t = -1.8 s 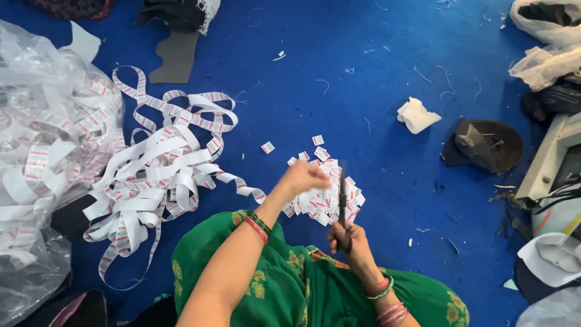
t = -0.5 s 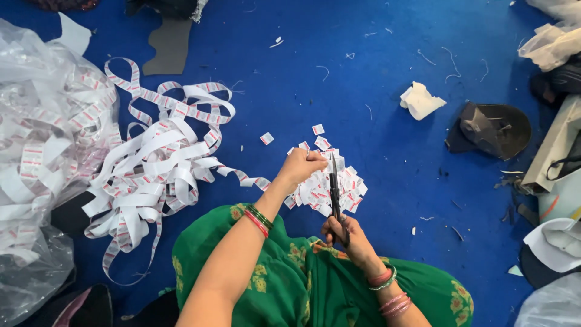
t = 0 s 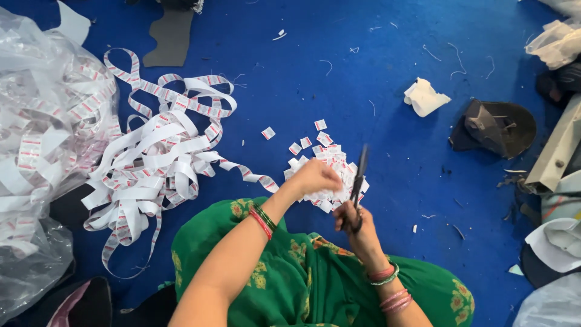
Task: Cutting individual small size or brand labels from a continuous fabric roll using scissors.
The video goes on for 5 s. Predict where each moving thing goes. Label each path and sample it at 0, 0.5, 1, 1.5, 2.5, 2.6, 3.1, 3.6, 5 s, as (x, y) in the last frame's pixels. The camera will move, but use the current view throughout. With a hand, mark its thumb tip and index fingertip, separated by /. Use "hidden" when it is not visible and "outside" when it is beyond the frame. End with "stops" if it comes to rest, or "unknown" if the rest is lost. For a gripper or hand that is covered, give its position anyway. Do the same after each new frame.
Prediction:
black scissors: (357, 186) (347, 192) (333, 194) (390, 182) (344, 191) (364, 185) (340, 198) (334, 195) (348, 191)
left hand: (338, 182)/(338, 180) (326, 155)/(326, 157) (327, 163)/(325, 161) (332, 189)/(331, 187) (331, 173)/(331, 169) (340, 202)/(341, 201) (322, 157)/(322, 156) (323, 166)/(323, 165) (330, 177)/(329, 176)
right hand: (348, 203)/(339, 213) (354, 206)/(329, 220) (331, 219)/(328, 228) (366, 199)/(361, 205) (338, 213)/(332, 222) (345, 207)/(343, 210) (345, 216)/(327, 225) (330, 222)/(329, 230) (342, 213)/(335, 224)

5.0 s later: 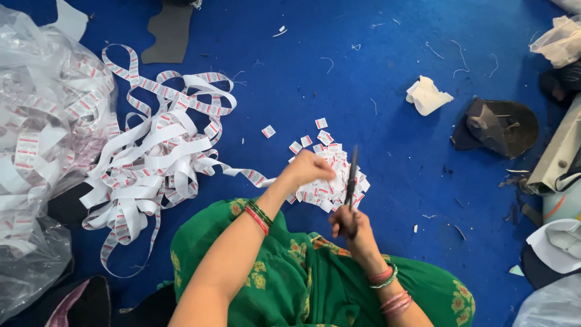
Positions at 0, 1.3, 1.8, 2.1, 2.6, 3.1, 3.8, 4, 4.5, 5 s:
black scissors: (350, 186) (357, 182) (342, 193) (336, 188) (359, 182) (354, 188) (336, 191) (336, 190) (375, 180) (337, 194)
left hand: (332, 172)/(331, 170) (340, 192)/(339, 190) (324, 153)/(324, 152) (326, 160)/(325, 160) (335, 174)/(334, 172) (326, 154)/(329, 150) (328, 161)/(326, 164) (327, 159)/(326, 161) (344, 197)/(344, 196) (323, 157)/(325, 154)
right hand: (343, 208)/(336, 218) (344, 203)/(338, 207) (350, 205)/(329, 216) (341, 212)/(329, 221) (352, 202)/(340, 213) (360, 200)/(338, 214) (335, 215)/(327, 222) (335, 215)/(326, 222) (356, 201)/(353, 205) (343, 211)/(326, 222)

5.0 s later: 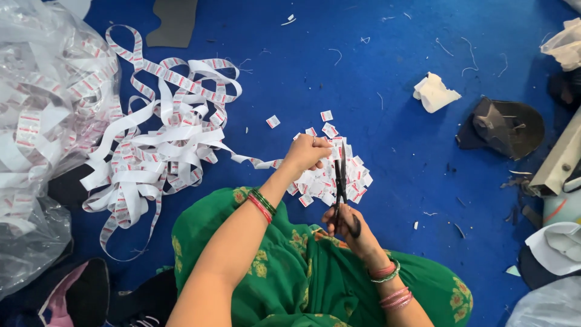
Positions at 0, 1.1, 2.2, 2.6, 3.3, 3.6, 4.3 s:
black scissors: (341, 187) (342, 187) (344, 186) (341, 185) (351, 184) (340, 185) (393, 176)
white printed label ribbon: (256, 163) (257, 160) (258, 160) (258, 161) (261, 167) (259, 166) (267, 166)
left hand: (329, 150)/(331, 147) (331, 151)/(333, 147) (331, 149)/(333, 145) (331, 151)/(332, 149) (333, 150)/(335, 145) (332, 153)/(333, 155) (337, 182)/(340, 181)
right hand: (346, 205)/(329, 215) (346, 206)/(330, 215) (350, 203)/(332, 213) (337, 209)/(335, 220) (358, 201)/(336, 211) (339, 209)/(330, 214) (370, 195)/(364, 200)

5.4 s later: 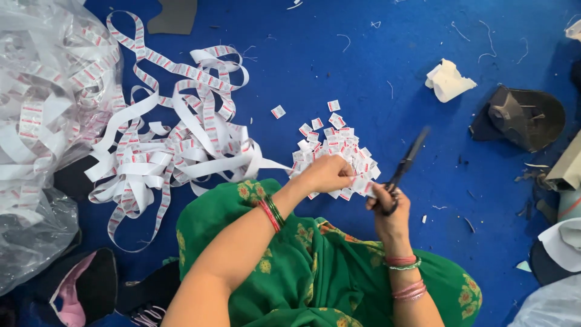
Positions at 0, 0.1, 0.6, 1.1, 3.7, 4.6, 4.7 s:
black scissors: (404, 165) (405, 164) (353, 176) (366, 171) hidden (461, 192) (432, 177)
white printed label ribbon: (270, 164) (272, 156) (271, 155) (271, 155) (315, 239) (278, 238) (275, 238)
left hand: (350, 184)/(352, 184) (346, 169)/(350, 168) (341, 140)/(346, 135) (343, 147)/(346, 142) (216, 222)/(229, 208) (384, 252)/(397, 249) (383, 252)/(395, 247)
right hand: (377, 186)/(377, 188) (382, 182)/(375, 187) (356, 195)/(337, 203) (357, 193)/(349, 201) (513, 263)/(511, 268) (428, 225)/(424, 229) (409, 200)/(409, 206)

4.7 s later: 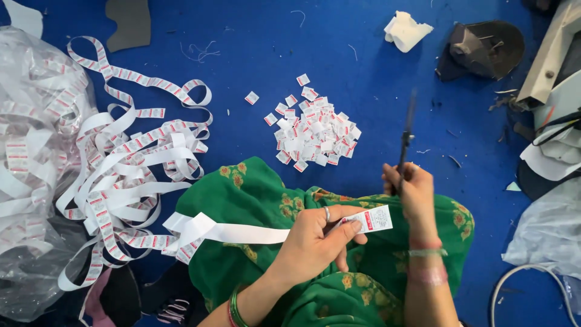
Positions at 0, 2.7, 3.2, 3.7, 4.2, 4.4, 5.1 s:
black scissors: (407, 139) (390, 159) stops
white printed label ribbon: (254, 234) (212, 245) (314, 266) (271, 216) (279, 180) (274, 167) (354, 169)
left hand: (356, 224)/(369, 217) outside (342, 224)/(334, 166) (83, 209)/(66, 181) (337, 184)/(344, 176) (316, 176)/(325, 172) (351, 166)/(359, 141)

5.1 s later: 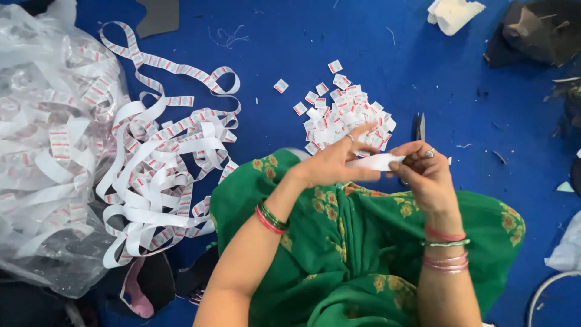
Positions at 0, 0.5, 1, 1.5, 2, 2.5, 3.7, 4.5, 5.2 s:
black scissors: (420, 134) (420, 134) (417, 138) (411, 116) (422, 121) (357, 153) (356, 156) (383, 141) (352, 157)
white printed label ribbon: (372, 163) (270, 128) (269, 130) (272, 142) (375, 161) (338, 118) (274, 151) (350, 167) (341, 125)
left hand: (368, 160)/(379, 132) (343, 102)/(341, 91) (335, 124)/(345, 120) (361, 140)/(364, 134) (369, 159)/(370, 160) (337, 114)/(337, 115) (335, 117)/(335, 116) (355, 152)/(355, 151) (341, 121)/(339, 120)
right hand: (395, 161)/(398, 155) (413, 162)/(427, 156) (410, 153)/(414, 157) (399, 147)/(392, 146) (395, 162)/(402, 156) (367, 176)/(354, 183) (374, 170)/(358, 181) (365, 172)/(368, 175) (359, 177)/(348, 185)

